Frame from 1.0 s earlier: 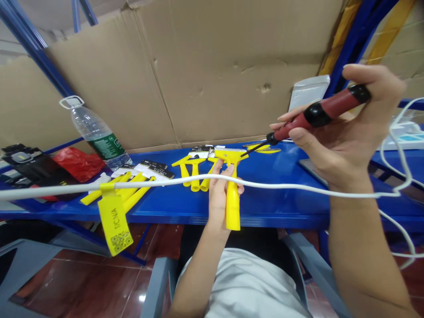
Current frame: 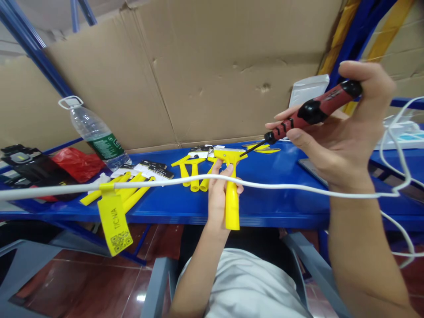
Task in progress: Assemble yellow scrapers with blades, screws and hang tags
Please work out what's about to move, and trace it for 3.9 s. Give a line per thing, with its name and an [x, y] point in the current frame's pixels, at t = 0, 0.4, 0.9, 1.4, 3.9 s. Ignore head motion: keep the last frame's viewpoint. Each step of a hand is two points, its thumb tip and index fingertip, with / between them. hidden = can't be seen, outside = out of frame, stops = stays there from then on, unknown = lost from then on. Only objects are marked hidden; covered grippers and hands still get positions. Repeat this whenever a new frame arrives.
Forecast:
red and black screwdriver: [311, 113] [308, 112] [307, 115] [308, 116] [339, 104]

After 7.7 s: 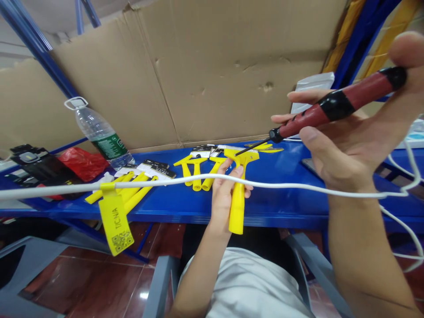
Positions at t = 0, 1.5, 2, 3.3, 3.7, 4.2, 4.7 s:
red and black screwdriver: hidden hidden [327, 112] hidden [324, 112] [322, 111] [319, 110]

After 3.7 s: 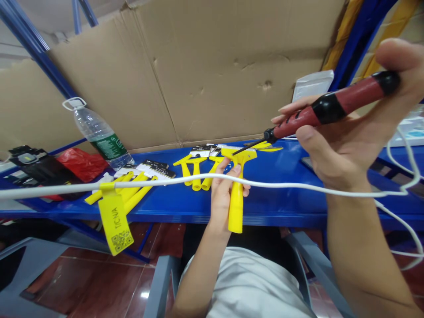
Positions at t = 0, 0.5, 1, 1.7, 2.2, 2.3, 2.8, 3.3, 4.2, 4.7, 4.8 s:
red and black screwdriver: [323, 110] [321, 110] [318, 109] [321, 114] [319, 113] [321, 112] [317, 115] [316, 114] stops
right hand: [280, 145]/[394, 60] [280, 145]/[391, 53] [282, 147]/[378, 55] [271, 148]/[365, 71] [274, 145]/[369, 66] [277, 144]/[371, 61] [267, 150]/[358, 75] [269, 150]/[359, 76] [273, 149]/[375, 64] [271, 145]/[366, 65] [276, 148]/[374, 58]

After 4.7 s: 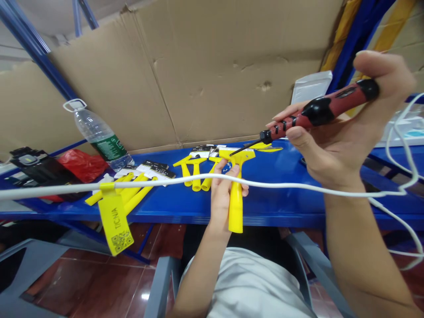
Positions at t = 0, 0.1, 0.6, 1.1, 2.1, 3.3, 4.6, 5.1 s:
right hand: [270, 146]/[361, 68] [275, 149]/[369, 61] [273, 144]/[392, 57] [273, 147]/[397, 59] [272, 153]/[387, 57] [268, 150]/[376, 59] [263, 156]/[381, 68] unknown

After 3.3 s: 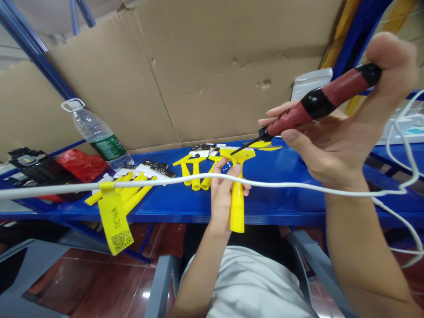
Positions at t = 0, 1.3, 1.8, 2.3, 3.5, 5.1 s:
yellow scraper with blade: [237, 178] [237, 178] [238, 177] [238, 177] [225, 175] [190, 189]
red and black screwdriver: [312, 106] [317, 109] [319, 107] [321, 105] [333, 98] [259, 174]
left hand: [243, 163]/[229, 156] [243, 163]/[228, 156] [244, 163]/[229, 157] [246, 164]/[229, 158] [225, 162]/[215, 157] [186, 180]/[183, 173]
right hand: [267, 148]/[377, 54] [262, 155]/[381, 64] unknown

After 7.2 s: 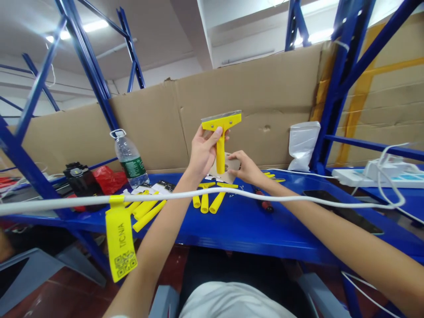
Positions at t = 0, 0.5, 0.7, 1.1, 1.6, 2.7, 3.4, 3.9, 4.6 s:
yellow scraper with blade: [221, 138] [214, 149] [215, 153] [216, 153] [222, 160] [229, 162] [234, 159] [230, 162] [229, 155]
black and white cardboard hang tag: [229, 168] [224, 172] [223, 172] [224, 168] [227, 158] [223, 148] [227, 143] [222, 142] [222, 147]
left hand: [225, 127]/[216, 120] [215, 145]/[211, 140] [216, 146]/[212, 142] [217, 145]/[215, 142] [221, 148]/[220, 147] [218, 144]/[220, 145] [225, 151]/[221, 140] [218, 144]/[215, 144] [211, 139]/[224, 142]
right hand: [228, 170]/[228, 160] [222, 178]/[222, 168] [222, 179]/[222, 168] [225, 171]/[226, 162] [233, 160]/[233, 154] [224, 164]/[225, 153] [228, 158]/[230, 148] [222, 163]/[222, 148] [229, 163]/[231, 141]

